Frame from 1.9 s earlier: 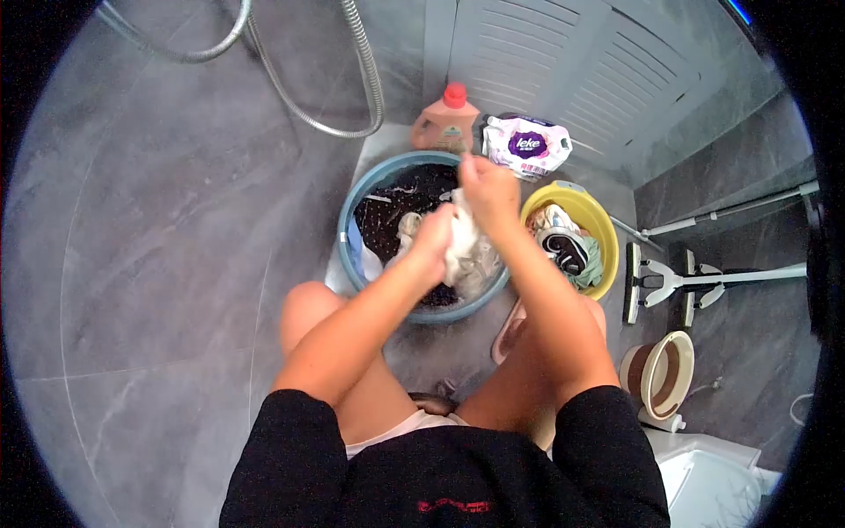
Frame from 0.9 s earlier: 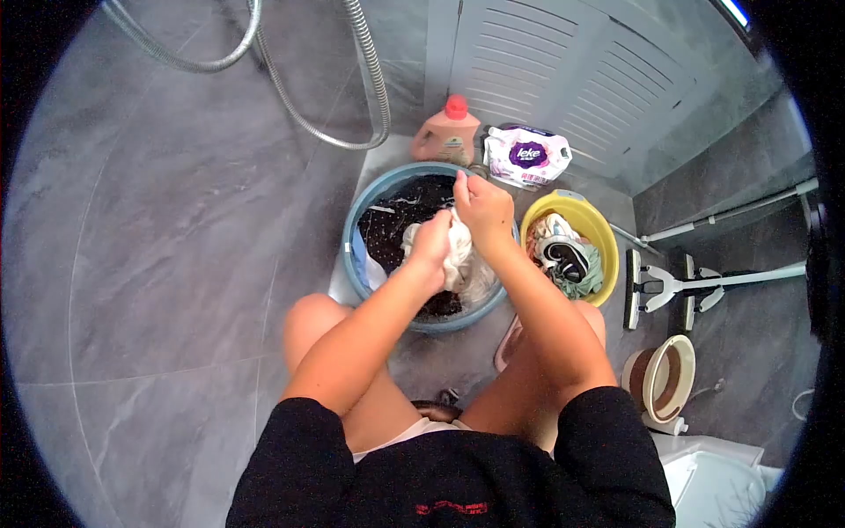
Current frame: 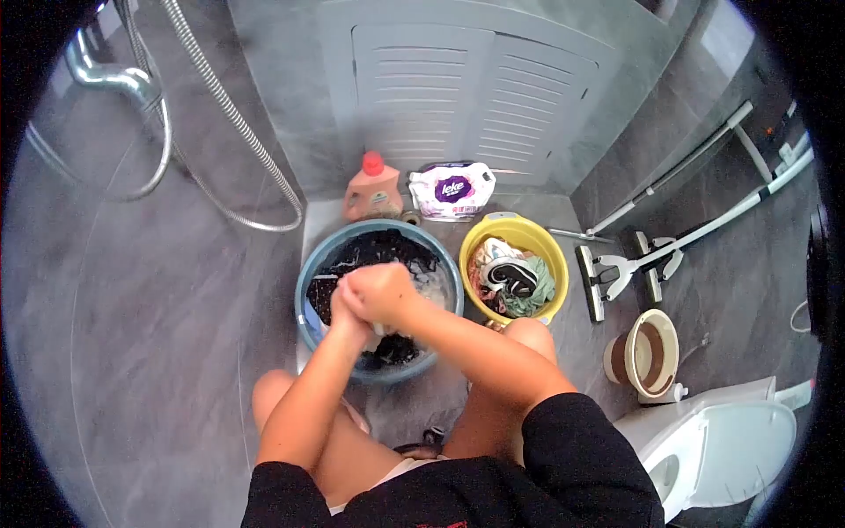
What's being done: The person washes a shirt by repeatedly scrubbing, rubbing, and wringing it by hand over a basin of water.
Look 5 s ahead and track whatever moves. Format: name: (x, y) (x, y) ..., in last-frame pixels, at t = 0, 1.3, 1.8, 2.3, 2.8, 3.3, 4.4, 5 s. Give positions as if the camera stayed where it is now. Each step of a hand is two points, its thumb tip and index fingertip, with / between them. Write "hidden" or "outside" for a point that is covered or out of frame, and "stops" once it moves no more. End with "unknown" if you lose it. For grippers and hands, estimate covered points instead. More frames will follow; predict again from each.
white shirt with blue and orange print: (382, 326) (379, 322) (375, 321) (382, 315) (380, 311) (383, 323) (385, 289) (389, 308)
left hand: (352, 269)/(368, 271) (354, 253)/(371, 262) (377, 296)/(371, 281) (346, 315)/(344, 312) (370, 313)/(356, 309) (369, 318)/(363, 318) (351, 277)/(359, 273) (355, 244)/(376, 246)
right hand: (346, 281)/(360, 286) (359, 263)/(373, 275) (382, 312)/(384, 291) (423, 291)/(417, 289) (390, 305)/(405, 294) (392, 313)/(398, 307) (410, 234)/(403, 233) (351, 246)/(366, 252)

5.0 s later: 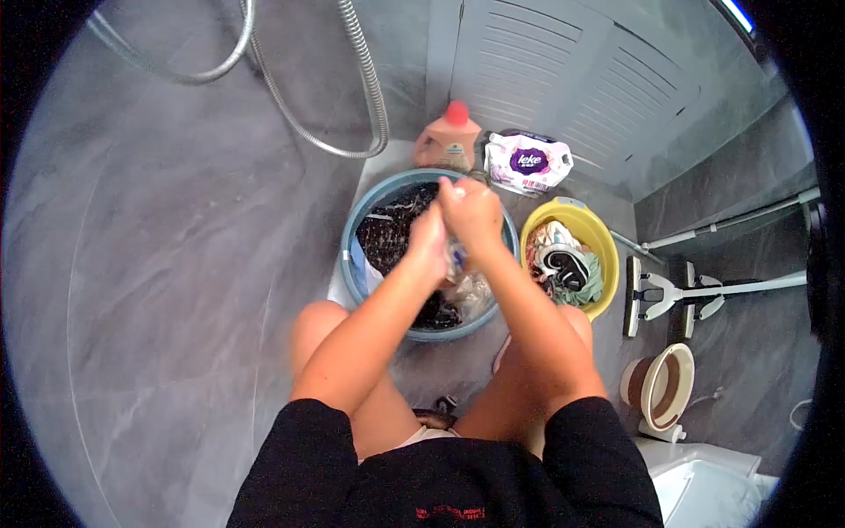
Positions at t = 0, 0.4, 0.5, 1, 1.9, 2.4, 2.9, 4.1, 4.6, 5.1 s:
white shirt with blue and orange print: (458, 268) (460, 251) (463, 252) (436, 266) (465, 226) (449, 268) (440, 274) (416, 238) (426, 225) (411, 205)
left hand: (438, 190)/(458, 198) (445, 196)/(457, 204) (446, 194)/(461, 200) (434, 193)/(446, 197) (457, 211)/(464, 203) (438, 194)/(455, 208) (438, 204)/(456, 217) (419, 180)/(433, 177) (387, 174)/(408, 178) (420, 194)/(443, 202)
right hand: (437, 192)/(449, 202) (452, 184)/(459, 196) (455, 180)/(462, 194) (436, 206)/(446, 215) (505, 174)/(501, 167) (442, 206)/(453, 220) (445, 207)/(456, 224) (438, 263)/(436, 231) (488, 192)/(484, 189) (442, 210)/(445, 215)

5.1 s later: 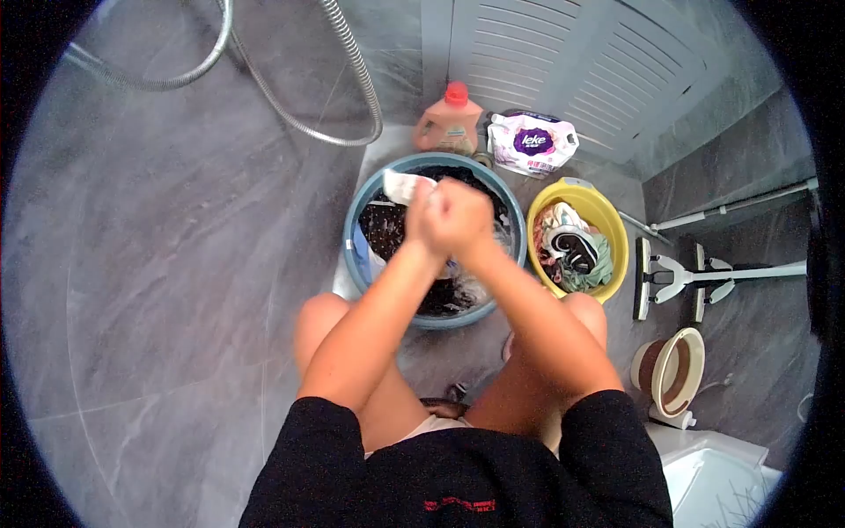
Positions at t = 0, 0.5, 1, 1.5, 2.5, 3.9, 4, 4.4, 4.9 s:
white shirt with blue and orange print: (409, 191) (472, 248) (474, 259) (426, 230) (457, 246) (454, 263) (450, 270) (444, 258) (440, 266)
left hand: (419, 179)/(443, 187) (453, 197)/(477, 200) (464, 207)/(487, 212) (386, 171)/(398, 175) (412, 228)/(398, 210) (425, 263)/(414, 260) (416, 261)/(404, 254) (433, 239)/(422, 236) (426, 247)/(424, 250)
right hand: (441, 195)/(445, 200) (476, 180)/(480, 188) (479, 178)/(483, 185) (481, 252)/(482, 231) (498, 203)/(504, 198) (492, 245)/(484, 226) (484, 257)/(483, 240) (464, 239)/(480, 234) (460, 239)/(473, 235)

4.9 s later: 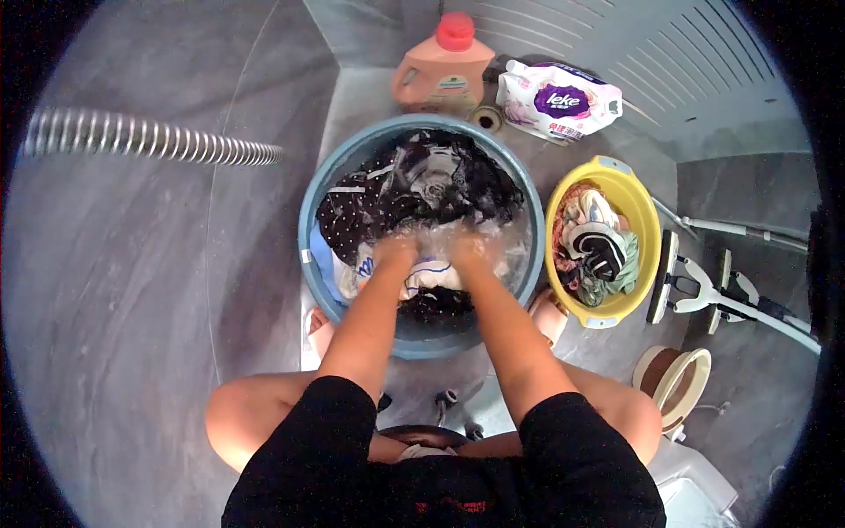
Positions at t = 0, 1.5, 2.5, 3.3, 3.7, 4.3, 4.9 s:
white shirt with blue and orange print: (428, 268) (417, 362) (393, 358) (401, 355) (405, 325) (435, 383) (447, 339)
left hand: (410, 245)/(408, 245) (381, 223)/(407, 237) (426, 330)/(414, 269) (401, 372)/(397, 272) (353, 363)/(351, 332) (402, 232)/(431, 236) (404, 219)/(441, 228)
right hand: (455, 233)/(473, 225) (384, 299)/(401, 287) (426, 240)/(411, 232) (434, 334)/(417, 312) (497, 297)/(503, 276) (413, 341)/(419, 306) (445, 253)/(454, 263)

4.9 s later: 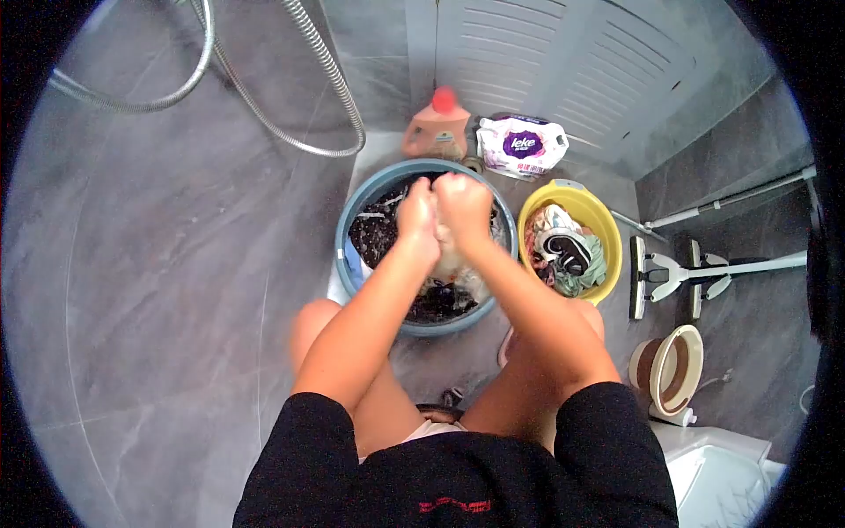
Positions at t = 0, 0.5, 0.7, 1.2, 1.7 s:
white shirt with blue and orange print: (445, 251) (415, 224) (440, 244) (428, 230) (396, 235)
left hand: (419, 181)/(437, 186) (406, 180)/(421, 191) (419, 183)/(438, 186) (362, 160)/(376, 178) (368, 171)/(378, 169)
right hand: (439, 186)/(444, 196) (418, 216)/(428, 225) (445, 183)/(450, 193) (457, 187)/(452, 177) (434, 254)/(437, 241)

